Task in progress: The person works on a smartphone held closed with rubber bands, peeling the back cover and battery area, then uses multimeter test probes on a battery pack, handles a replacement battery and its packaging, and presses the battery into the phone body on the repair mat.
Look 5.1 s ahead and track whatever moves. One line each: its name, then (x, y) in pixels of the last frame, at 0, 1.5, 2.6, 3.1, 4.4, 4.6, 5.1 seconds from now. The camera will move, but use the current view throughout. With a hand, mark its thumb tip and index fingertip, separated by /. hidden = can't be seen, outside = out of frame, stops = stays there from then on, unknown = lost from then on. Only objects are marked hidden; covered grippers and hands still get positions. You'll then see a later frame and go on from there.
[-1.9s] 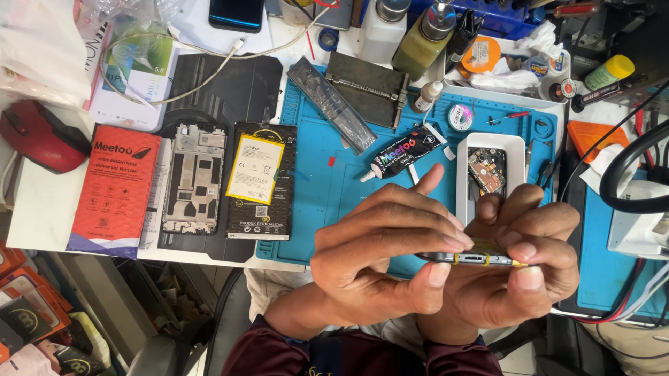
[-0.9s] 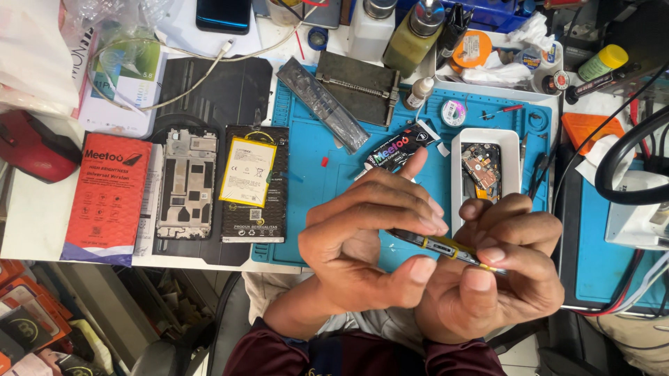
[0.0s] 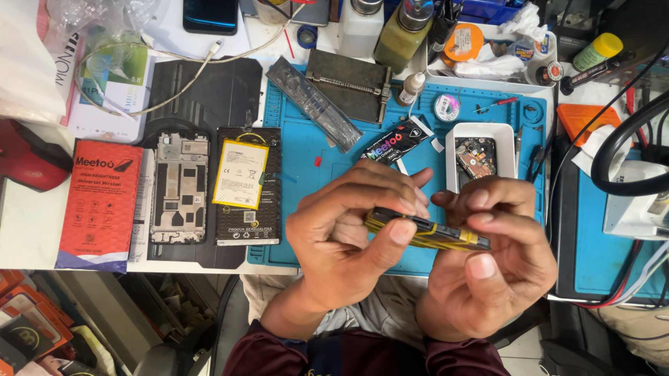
smartphone wrapped in yellow rubber bands: (431, 233) (413, 237) (431, 242) (430, 241) (435, 236) (439, 235) (471, 233)
left hand: (411, 223)/(405, 210) (386, 178)/(398, 180) (404, 228)/(406, 216) (402, 234)/(405, 213) (410, 237)/(410, 217) (415, 240)/(414, 217) (434, 242)/(441, 218)
right hand: (481, 254)/(480, 216) (436, 259)/(453, 207) (474, 283)/(476, 240) (468, 280)/(469, 246) (477, 273)/(471, 243) (486, 271)/(478, 243) (521, 248)/(511, 232)

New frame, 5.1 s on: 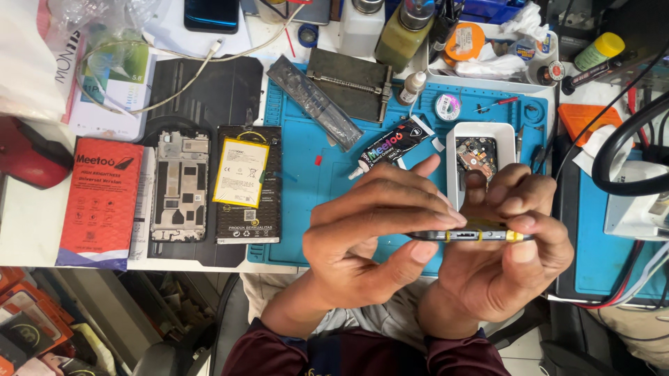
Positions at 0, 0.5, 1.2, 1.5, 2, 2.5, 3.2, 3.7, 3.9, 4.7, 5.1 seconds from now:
smartphone wrapped in yellow rubber bands: (470, 232) (467, 229) (436, 216) (438, 223) (441, 242) (440, 255) (442, 243) (476, 190) (481, 165) (450, 149) (396, 136)
left hand: (434, 240)/(441, 217) (435, 247)/(440, 217) (405, 195)/(428, 179) (420, 212)/(441, 186) (430, 223)/(435, 184) (430, 239)/(435, 212) (403, 176)/(410, 160) (446, 227)/(450, 170) (424, 208)/(420, 150) (389, 188)/(383, 133) (355, 214)/(317, 152)
right hand: (520, 246)/(511, 231) (515, 237)/(505, 227) (502, 200)/(485, 179) (507, 180)/(480, 167) (488, 170)/(464, 155) (467, 171)/(446, 159) (465, 150)/(445, 140) (566, 140)/(542, 123) (606, 175)/(568, 121) (445, 293)/(505, 268) (457, 283)/(512, 246)

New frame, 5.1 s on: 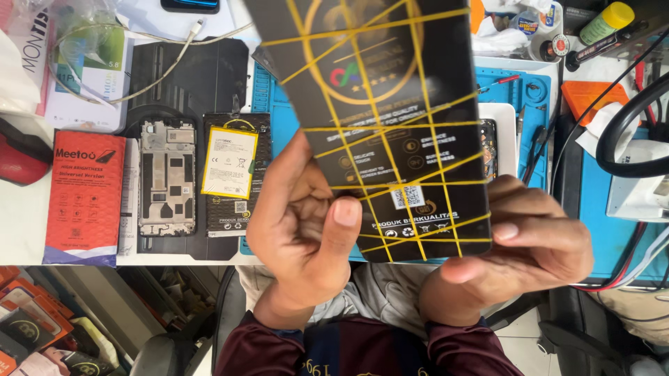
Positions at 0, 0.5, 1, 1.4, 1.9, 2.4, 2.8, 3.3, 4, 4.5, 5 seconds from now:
smartphone wrapped in yellow rubber bands: (387, 117) (350, 116) (351, 122) (356, 127) (368, 114) (377, 115) (384, 119) (366, 119) (355, 119) (359, 113) (320, 114)
left hand: (345, 201)/(303, 137) (337, 217)/(279, 150) (339, 227)/(282, 157) (351, 232)/(291, 158) (357, 210)/(301, 150) (361, 211)/(302, 149) (366, 219)/(306, 146) (352, 217)/(295, 142) (348, 211)/(283, 142) (328, 204)/(298, 128) (221, 151)/(342, 82)
right hand: (453, 271)/(511, 230) (422, 263)/(509, 225) (426, 264)/(505, 228) (442, 246)/(498, 208) (440, 228)/(482, 188) (447, 236)/(499, 193) (440, 253)/(510, 197) (423, 241)/(492, 191) (413, 238)/(481, 185) (401, 221)/(457, 169) (398, 229)/(425, 174)

